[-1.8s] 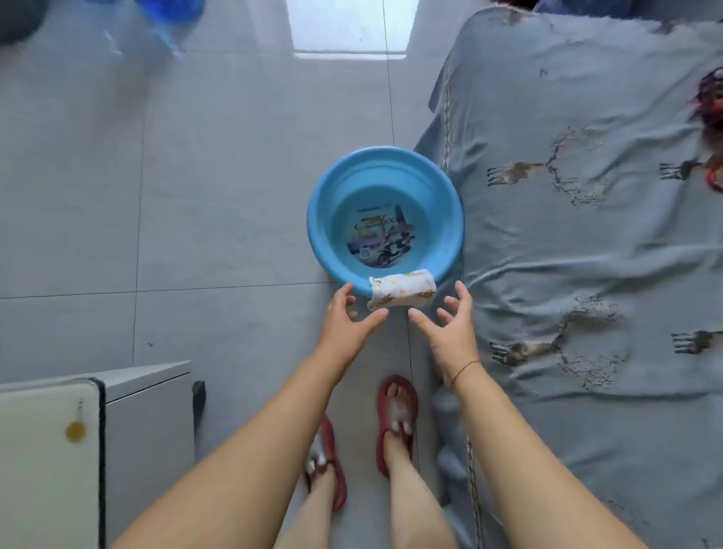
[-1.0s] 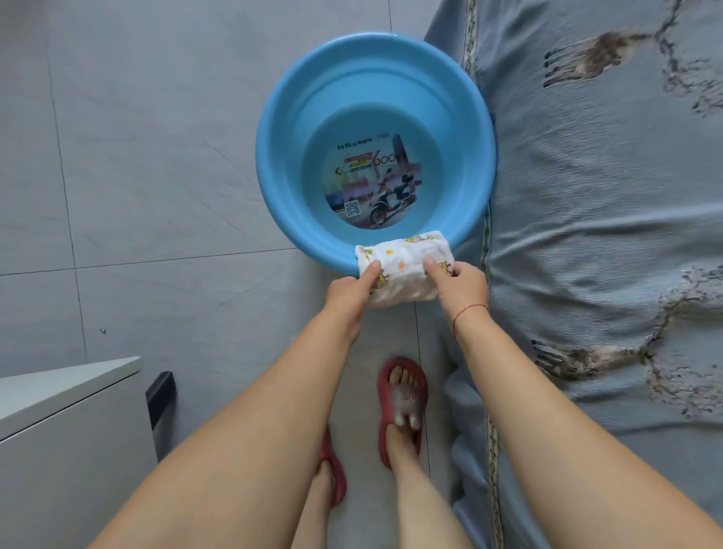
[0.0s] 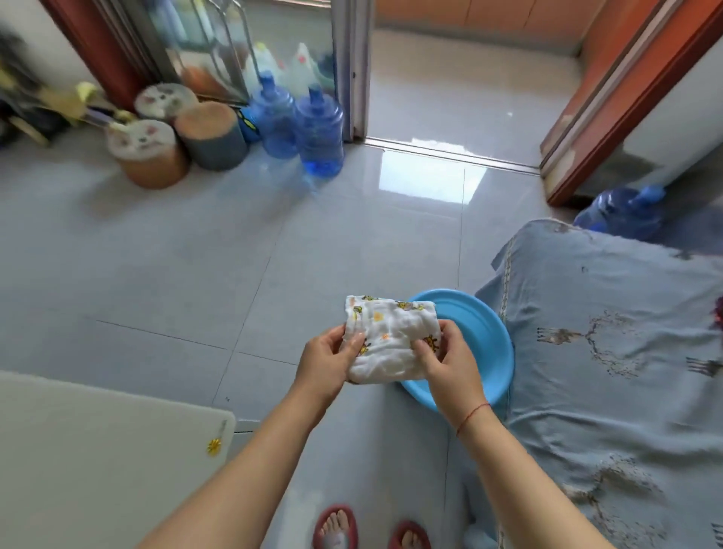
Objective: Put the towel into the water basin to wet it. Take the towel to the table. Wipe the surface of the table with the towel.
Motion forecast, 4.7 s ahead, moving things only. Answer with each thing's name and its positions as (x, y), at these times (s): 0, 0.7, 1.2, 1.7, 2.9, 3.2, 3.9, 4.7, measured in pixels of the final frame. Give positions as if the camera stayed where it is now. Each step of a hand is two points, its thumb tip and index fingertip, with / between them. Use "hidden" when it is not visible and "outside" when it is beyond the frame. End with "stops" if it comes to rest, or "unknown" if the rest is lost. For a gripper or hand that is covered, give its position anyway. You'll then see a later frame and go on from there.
right hand: (413, 342)/(417, 332) outside unknown

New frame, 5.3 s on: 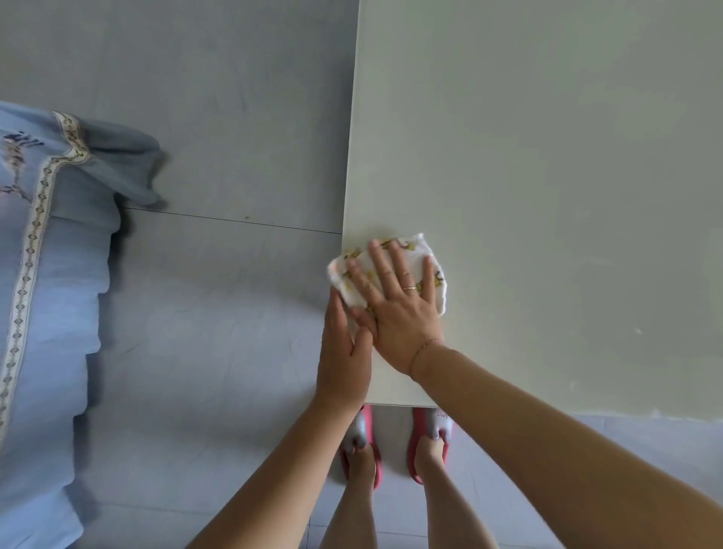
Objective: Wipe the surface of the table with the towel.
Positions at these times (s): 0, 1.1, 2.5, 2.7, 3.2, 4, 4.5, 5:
white patterned towel: (390, 283) (450, 199) (396, 143) (453, 98) (448, 83) (456, 39) (447, 27) (394, 3)
left hand: (363, 318)/(343, 274) (384, 302)/(331, 270) (399, 188)/(349, 170) (410, 185)/(348, 162) (409, 191)/(363, 159) (406, 198)/(364, 161) (413, 113)/(370, 87) (420, 98)/(378, 70)
right hand: (356, 301)/(355, 258) (414, 198)/(430, 160) (366, 173)/(355, 137) (422, 105)/(428, 69) (411, 89)/(423, 50) (426, 39)/(438, 4) (402, 33)/outside (369, 29)/outside

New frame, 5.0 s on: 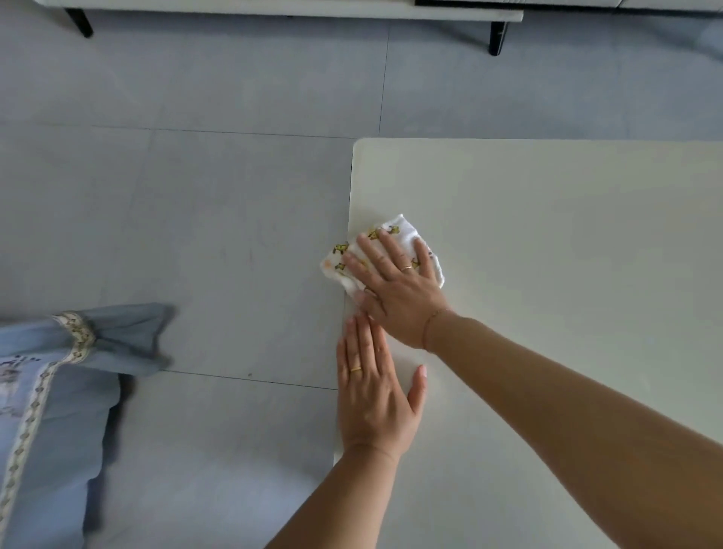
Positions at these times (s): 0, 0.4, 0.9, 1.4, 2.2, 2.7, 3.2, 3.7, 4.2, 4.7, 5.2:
white patterned towel: (383, 259) (379, 245) (402, 226) (403, 183) (452, 179) (487, 244) (521, 309) (554, 331) (531, 407) (527, 472) outside
left hand: (418, 364)/(369, 322) (416, 363)/(367, 318) (419, 358)/(371, 315) (428, 319)/(395, 273) (426, 323)/(394, 276) (428, 322)/(394, 276) (430, 322)/(393, 274) (466, 406)/(436, 353) (449, 407)/(434, 355) (449, 411)/(437, 359) outside/(439, 479)
right hand: (357, 291)/(345, 254) (351, 275)/(343, 237) (381, 247)/(371, 209) (386, 200)/(377, 164) (425, 185)/(432, 150) (461, 258)/(462, 218) (502, 327)/(498, 283) (504, 320)/(523, 281) (484, 413)/(488, 365) (481, 495)/(471, 440) outside/(488, 511)

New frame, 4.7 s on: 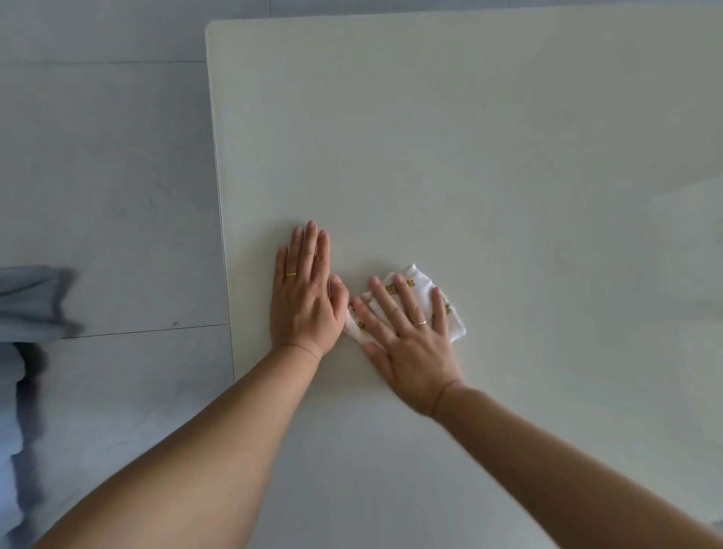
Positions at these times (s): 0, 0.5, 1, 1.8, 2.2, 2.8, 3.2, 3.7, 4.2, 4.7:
white patterned towel: (404, 312) (417, 371) (455, 399) (408, 536) (481, 525) (559, 495) (515, 486) (527, 428) (549, 354) (579, 287)
left hand: (330, 274)/(319, 234) (345, 380)/(327, 331) (344, 406)/(336, 354) (369, 426)/(352, 379) (413, 476)/(386, 425) (409, 475)/(381, 425) (458, 369)/(427, 325) (446, 366)/(417, 323) stops
right hand: (368, 339)/(358, 299) (386, 395)/(377, 353) (424, 423)/(415, 376) outside/(362, 527) outside/(440, 499) (529, 516)/(526, 468) (491, 521)/(482, 469) (508, 452)/(499, 405) (525, 379)/(519, 335) (548, 298)/(551, 260)

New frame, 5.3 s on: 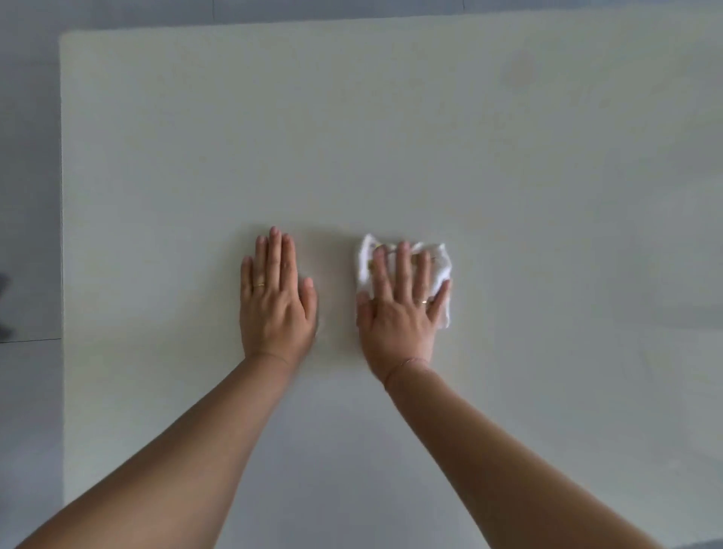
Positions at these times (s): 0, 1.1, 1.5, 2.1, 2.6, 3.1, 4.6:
white patterned towel: (403, 283) (383, 168) (378, 135) (381, 97) (325, 75) (301, 53) (472, 143)
left hand: (303, 277)/(281, 240) (301, 279)/(281, 242) (318, 188)/(288, 156) (322, 194)/(288, 158) (322, 193)/(288, 158) (340, 174)/(313, 137) (396, 254)/(365, 220)
right hand: (363, 289)/(379, 248) (359, 188)/(356, 149) (354, 157)/(351, 117) (344, 101)/(358, 61) (297, 90)/(298, 48) (272, 74)/(270, 36) (450, 161)/(447, 129)

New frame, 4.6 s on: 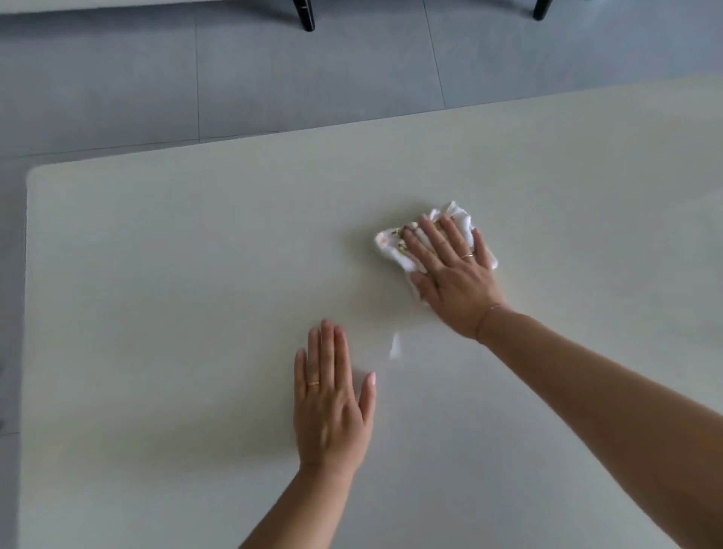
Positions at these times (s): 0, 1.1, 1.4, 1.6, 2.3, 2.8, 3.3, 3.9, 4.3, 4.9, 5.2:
white patterned towel: (438, 248) (501, 367) (472, 404) (498, 422) (464, 515) outside outside outside outside outside outside
left hand: (367, 370)/(335, 331) (347, 381)/(329, 332) (339, 385)/(317, 340) (361, 469)/(340, 418) (374, 506)/(351, 450) outside/(367, 529) outside/(366, 539) outside outside outside/(481, 527) outside/(475, 523)
right hand: (416, 269)/(413, 231) (469, 367)/(486, 326) (447, 431)/(441, 384) (459, 427)/(476, 380) outside/(435, 497) outside/(475, 531) outside outside outside outside outside

